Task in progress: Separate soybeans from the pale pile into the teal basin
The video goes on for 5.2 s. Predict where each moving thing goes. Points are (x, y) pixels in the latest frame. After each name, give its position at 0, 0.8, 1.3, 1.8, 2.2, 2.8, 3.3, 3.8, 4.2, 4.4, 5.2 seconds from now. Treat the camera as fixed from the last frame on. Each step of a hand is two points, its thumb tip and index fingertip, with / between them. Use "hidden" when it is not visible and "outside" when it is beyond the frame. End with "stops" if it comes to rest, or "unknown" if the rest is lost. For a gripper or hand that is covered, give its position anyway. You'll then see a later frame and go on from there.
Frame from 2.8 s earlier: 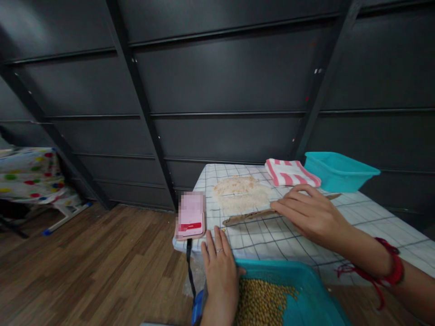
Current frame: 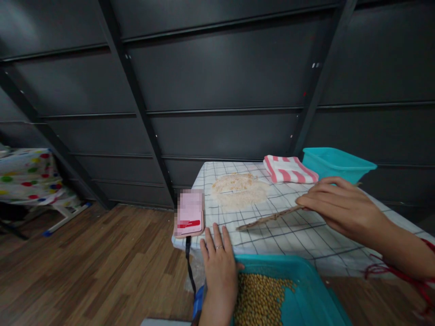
brown cardboard scraper: (291, 211) (276, 202) (275, 174) (273, 177) (276, 175) (275, 176) (275, 183) (276, 185) (279, 185) (281, 192) (285, 203)
left hand: (233, 261)/(224, 227) (230, 259)/(224, 228) (227, 260)/(224, 228) (226, 258)/(223, 228) (224, 258)/(223, 228) (224, 258)/(223, 228) (225, 257)/(224, 228) (226, 257)/(224, 228) (227, 257)/(224, 228) stops
right hand: (313, 201)/(296, 208) (287, 201)/(277, 204) (281, 166)/(268, 168) (275, 169)/(265, 171) (279, 168)/(267, 169) (280, 167)/(268, 169) (282, 171)/(271, 173) (283, 173)/(270, 177) (279, 176)/(271, 178) (283, 182)/(272, 184) (290, 196)/(278, 197)

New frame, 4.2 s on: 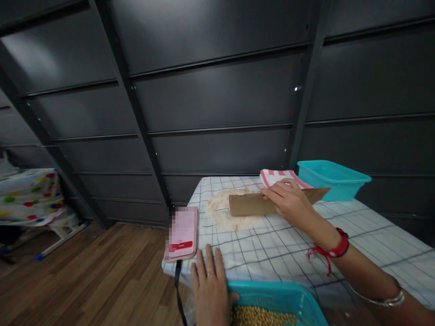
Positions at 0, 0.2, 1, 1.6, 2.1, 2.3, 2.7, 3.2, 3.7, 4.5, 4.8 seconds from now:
brown cardboard scraper: (268, 203) (269, 210) (272, 222) (272, 225) (277, 233) (277, 233) (276, 234) (286, 253) (299, 248) (256, 207) (255, 200)
right hand: (267, 194)/(260, 195) (270, 200)/(260, 202) (276, 214)/(265, 215) (276, 216)/(267, 218) (281, 225)/(271, 226) (280, 224)/(271, 226) (281, 226)/(269, 229) (293, 245)/(281, 251) (312, 249)/(294, 252) (256, 207)/(250, 208) (258, 196)/(251, 198)

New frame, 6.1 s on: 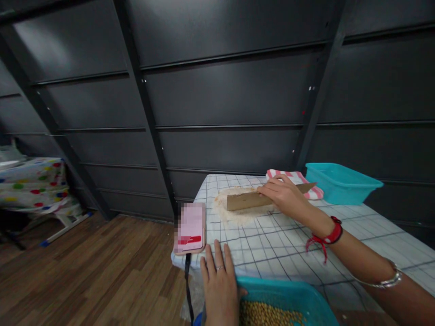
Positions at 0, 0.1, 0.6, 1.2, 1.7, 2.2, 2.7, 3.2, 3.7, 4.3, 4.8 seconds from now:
brown cardboard scraper: (263, 198) (268, 201) (269, 202) (273, 209) (274, 213) (276, 218) (276, 219) (281, 228) (281, 228) (299, 234) (286, 217)
right hand: (264, 190)/(258, 194) (271, 191)/(264, 194) (271, 195)/(263, 198) (277, 204)/(266, 206) (276, 208)/(267, 211) (278, 214)/(269, 216) (279, 216)/(268, 217) (287, 225)/(276, 227) (290, 224)/(280, 230) (317, 225)/(306, 231) (295, 219)/(284, 221)

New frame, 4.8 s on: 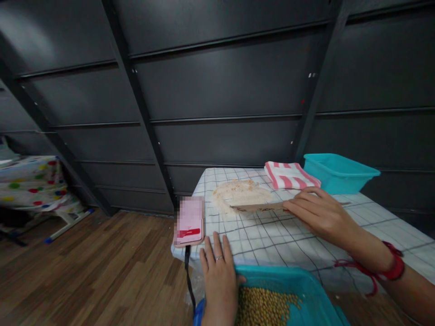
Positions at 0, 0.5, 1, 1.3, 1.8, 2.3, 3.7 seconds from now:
brown cardboard scraper: (283, 206) (261, 210) (263, 192) (262, 220) (265, 208) (253, 199) (276, 198)
left hand: (236, 270)/(224, 236) (233, 270)/(224, 237) (236, 270)/(225, 237) (236, 269)/(224, 236) (237, 272)/(225, 236) (246, 275)/(225, 236) (230, 267)/(225, 237)
right hand: (291, 208)/(281, 210) (261, 214)/(254, 215) (266, 187)/(260, 190) (261, 221)/(253, 223) (267, 206)/(258, 209) (249, 195)/(244, 199) (287, 196)/(280, 200)

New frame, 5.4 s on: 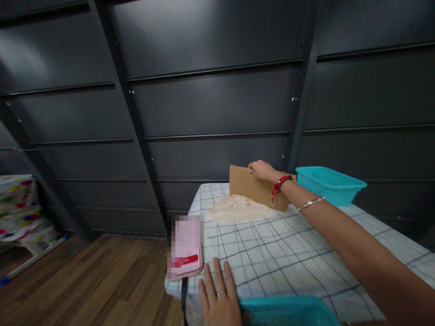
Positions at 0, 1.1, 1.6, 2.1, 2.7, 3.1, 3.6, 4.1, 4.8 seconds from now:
brown cardboard scraper: hidden (240, 180) (236, 185) (238, 190) (261, 189) (244, 208) (250, 220) (253, 224) (259, 229)
left hand: (225, 304)/(226, 263) (225, 303)/(225, 263) (223, 306)/(225, 263) (225, 300)/(225, 264) (234, 302)/(226, 263) (237, 305)/(225, 264) (236, 303)/(225, 263) (239, 303)/(225, 263) (238, 306)/(225, 263)

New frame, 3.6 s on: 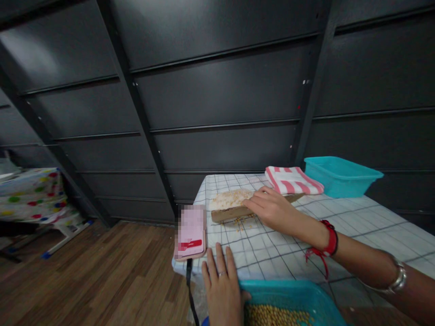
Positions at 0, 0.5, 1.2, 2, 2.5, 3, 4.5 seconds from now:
brown cardboard scraper: (251, 208) (254, 212) (259, 217) (256, 223) (258, 227) (262, 221) (263, 212)
right hand: (251, 204)/(245, 208) (255, 206)/(249, 211) (260, 211)/(253, 215) (257, 217)/(250, 219) (261, 221)/(254, 225) (268, 215)/(258, 218) (263, 203)/(255, 208)

